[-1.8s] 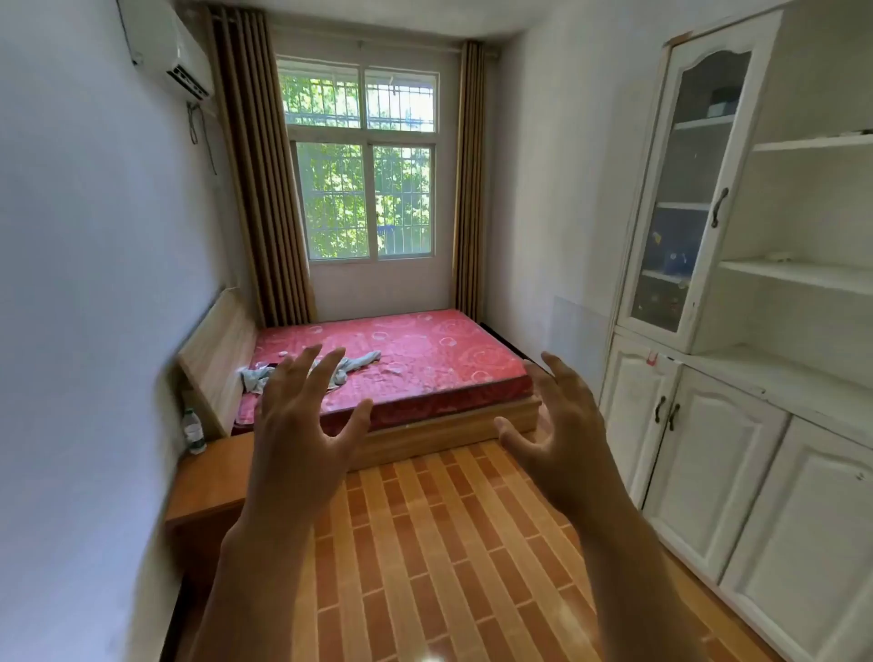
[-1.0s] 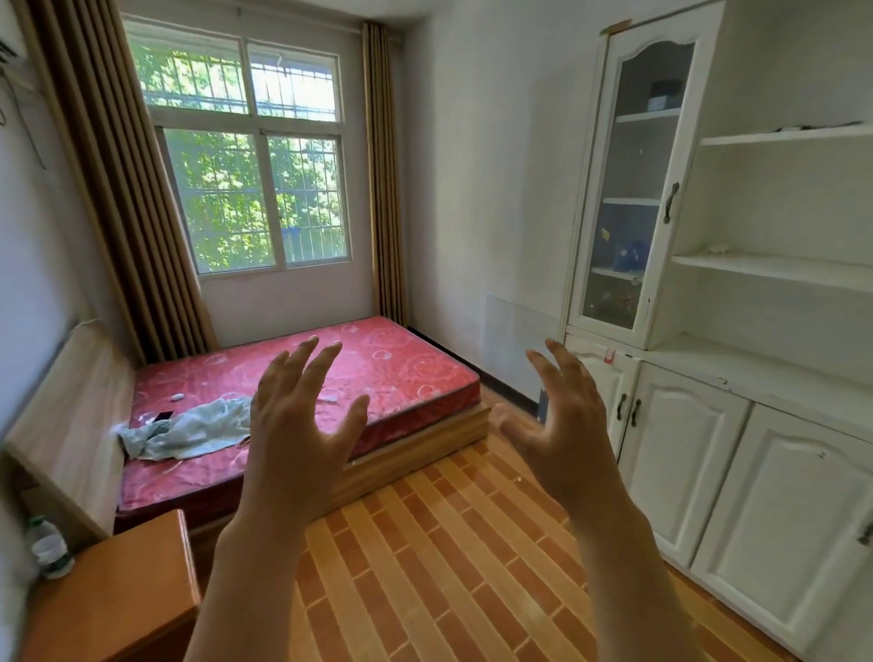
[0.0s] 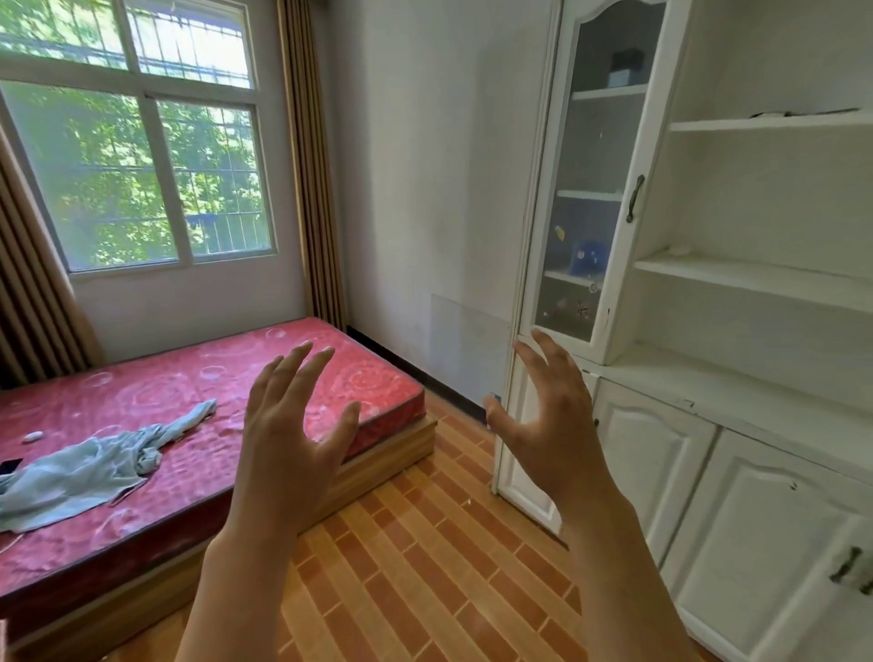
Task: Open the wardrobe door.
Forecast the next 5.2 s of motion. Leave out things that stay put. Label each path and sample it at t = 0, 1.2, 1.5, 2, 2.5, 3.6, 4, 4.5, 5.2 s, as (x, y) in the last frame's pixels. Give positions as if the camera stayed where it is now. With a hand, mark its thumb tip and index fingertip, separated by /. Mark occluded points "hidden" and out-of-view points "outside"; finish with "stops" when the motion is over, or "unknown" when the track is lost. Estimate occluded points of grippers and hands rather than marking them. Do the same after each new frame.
left hand: (357, 408)/(329, 347) (453, 284)/(443, 255) (451, 274)/(445, 250) (495, 261)/(490, 242) (573, 237)/(567, 215) (642, 204)/(637, 175) (645, 205)/(639, 179) (637, 206)/(636, 185) (630, 208)/(632, 184)
right hand: (482, 390)/(513, 338) (512, 290)/(533, 264) (493, 281)/(511, 257) (531, 268)/(546, 246) (603, 246)/(617, 222) (648, 208)/(658, 185) stops

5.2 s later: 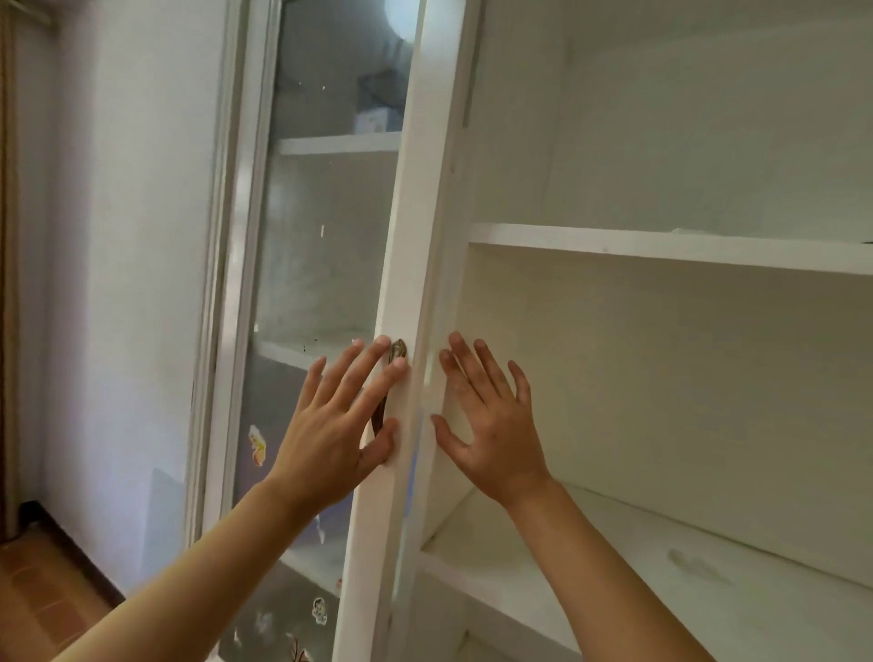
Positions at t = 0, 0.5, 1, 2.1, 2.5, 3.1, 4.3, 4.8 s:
white-framed glass wardrobe door: (314, 307) (303, 307) (279, 308) (147, 312) (120, 298) (137, 273) (114, 468) (114, 468)
left hand: (396, 418)/(396, 357) (358, 426)/(352, 356) (277, 435)/(274, 355) outside outside outside outside outside/(108, 590)
right hand: (436, 411)/(452, 349) (373, 445)/(408, 354) (294, 464)/(325, 355) outside outside outside outside (123, 620)/(165, 544)

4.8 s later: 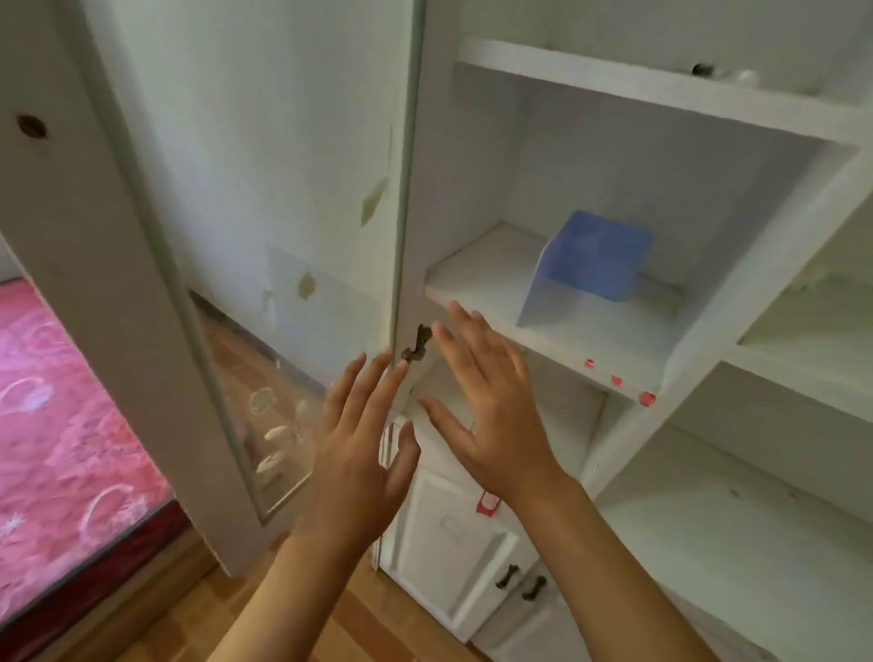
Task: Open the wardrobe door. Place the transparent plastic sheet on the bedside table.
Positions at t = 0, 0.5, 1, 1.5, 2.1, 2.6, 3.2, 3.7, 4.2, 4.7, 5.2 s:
transparent L-shaped plastic sheet: (496, 390) (496, 390) (502, 383) (501, 381) (495, 386) (490, 392) (428, 422) (247, 591) outside hidden hidden
left hand: (411, 421)/(397, 361) (473, 417)/(464, 378) (488, 403)/(478, 390) (464, 416)/(464, 409) (450, 424)/(448, 415) (449, 426)/(446, 421) (393, 489)/(391, 491) outside unknown
right hand: (425, 389)/(444, 321) (494, 417)/(504, 375) (511, 423)/(517, 386) (503, 425)/(506, 392) (515, 427)/(520, 395) (526, 422)/(526, 405) (482, 435)/(474, 432) (321, 569)/(316, 569) outside unknown

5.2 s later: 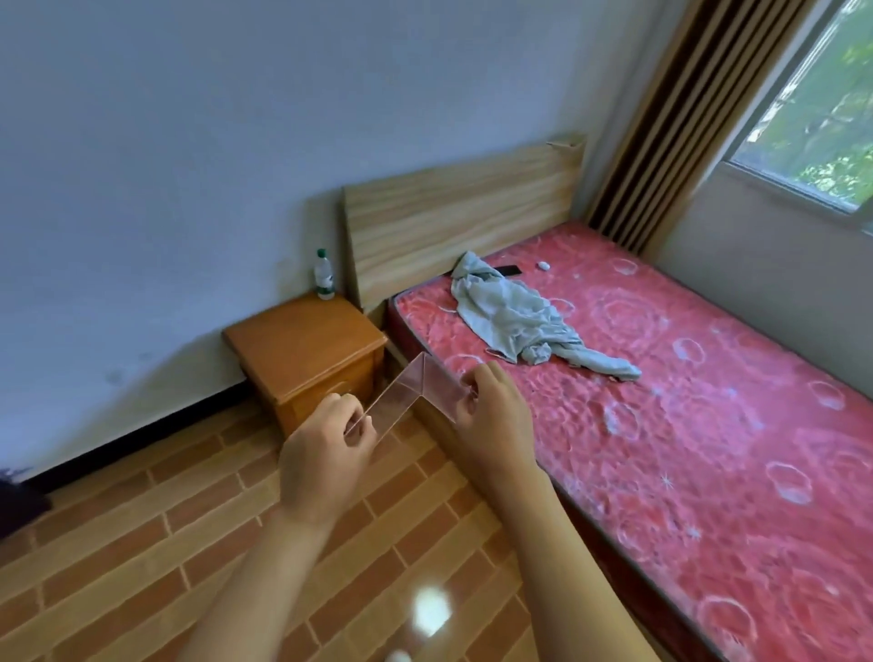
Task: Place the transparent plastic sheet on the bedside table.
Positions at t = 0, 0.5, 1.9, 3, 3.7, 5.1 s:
transparent L-shaped plastic sheet: (419, 377) (323, 310) (293, 219) (289, 249) (298, 274) (305, 272)
left hand: (370, 421)/(364, 431) (275, 352)/(267, 359) (259, 239)/(256, 236) (259, 268)/(261, 269) (266, 289)/(273, 287) (279, 296)/(281, 283)
right hand: (469, 398)/(464, 391) (370, 324)/(367, 319) (322, 236)/(323, 234) (312, 263)/(312, 264) (316, 290)/(317, 290) (321, 287)/(327, 281)

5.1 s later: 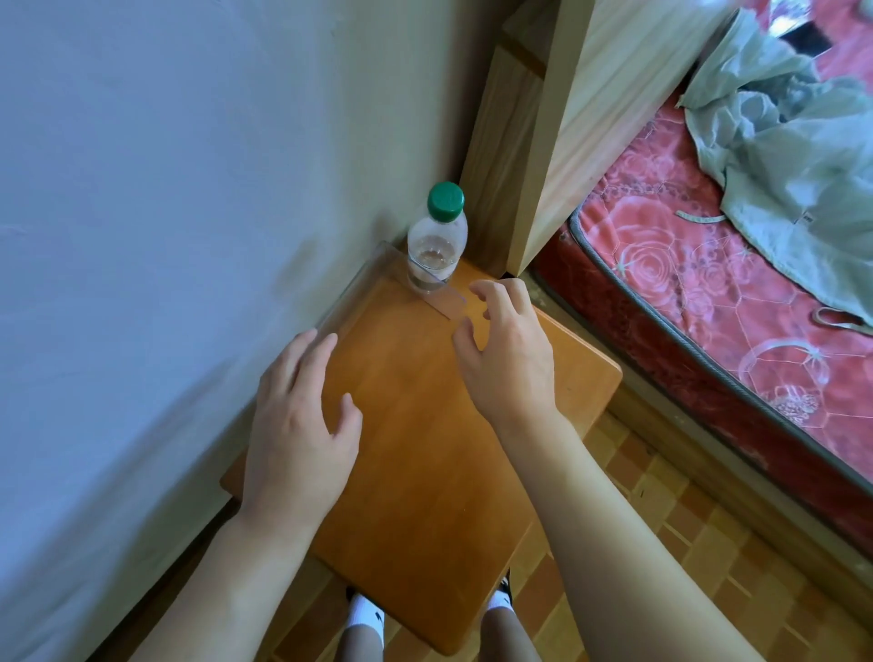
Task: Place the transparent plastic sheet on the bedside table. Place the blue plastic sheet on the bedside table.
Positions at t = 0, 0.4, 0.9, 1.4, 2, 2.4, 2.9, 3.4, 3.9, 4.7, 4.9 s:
left hand: (350, 398)/(334, 342) (397, 406)/(373, 334) unknown
right hand: (465, 317)/(473, 286) (536, 337)/(544, 291) unknown

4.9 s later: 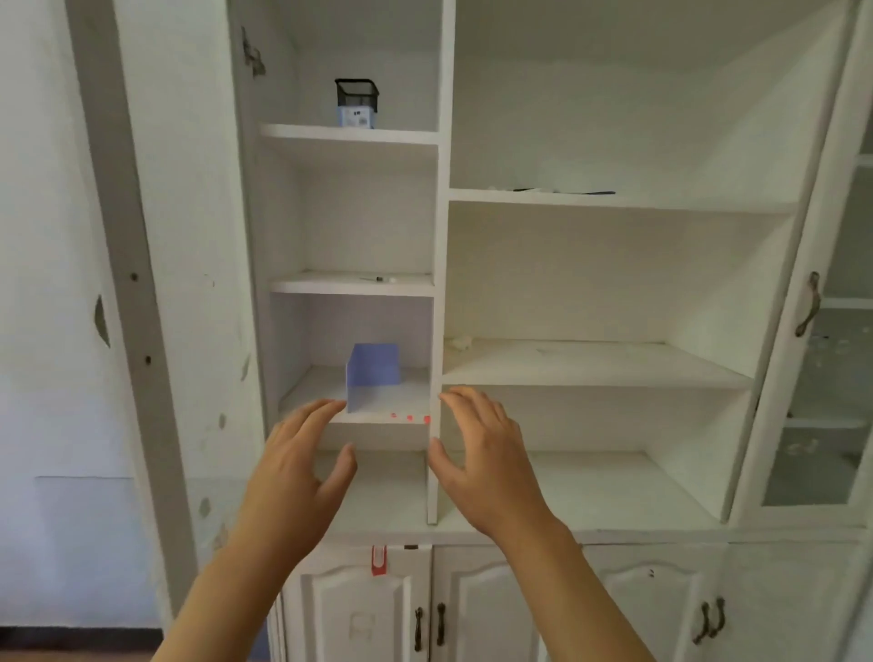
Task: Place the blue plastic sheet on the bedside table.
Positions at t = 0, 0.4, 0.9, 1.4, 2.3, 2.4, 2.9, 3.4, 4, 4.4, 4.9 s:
blue L-shaped plastic sheet: (367, 369) (367, 369) (367, 369) (367, 369) (360, 362) (357, 364) (346, 372) (339, 369) (313, 387) (280, 455) outside
left hand: (350, 451)/(343, 404) (391, 401)/(378, 367) (374, 382)/(361, 359) (351, 376)/(345, 357) (334, 368)/(333, 365) (327, 372)/(326, 368) (318, 367)/(312, 362) (318, 390)/(313, 393) (300, 442)/(300, 440) (271, 572)/(265, 577) unknown
right hand: (435, 437)/(440, 395) (450, 388)/(449, 358) (420, 379)/(416, 353) (392, 370)/(392, 346) (382, 374)/(382, 353) (378, 372)/(379, 353) (374, 370)/(375, 348) (379, 376)/(374, 359) (364, 391)/(364, 382) (359, 449)/(352, 442) outside

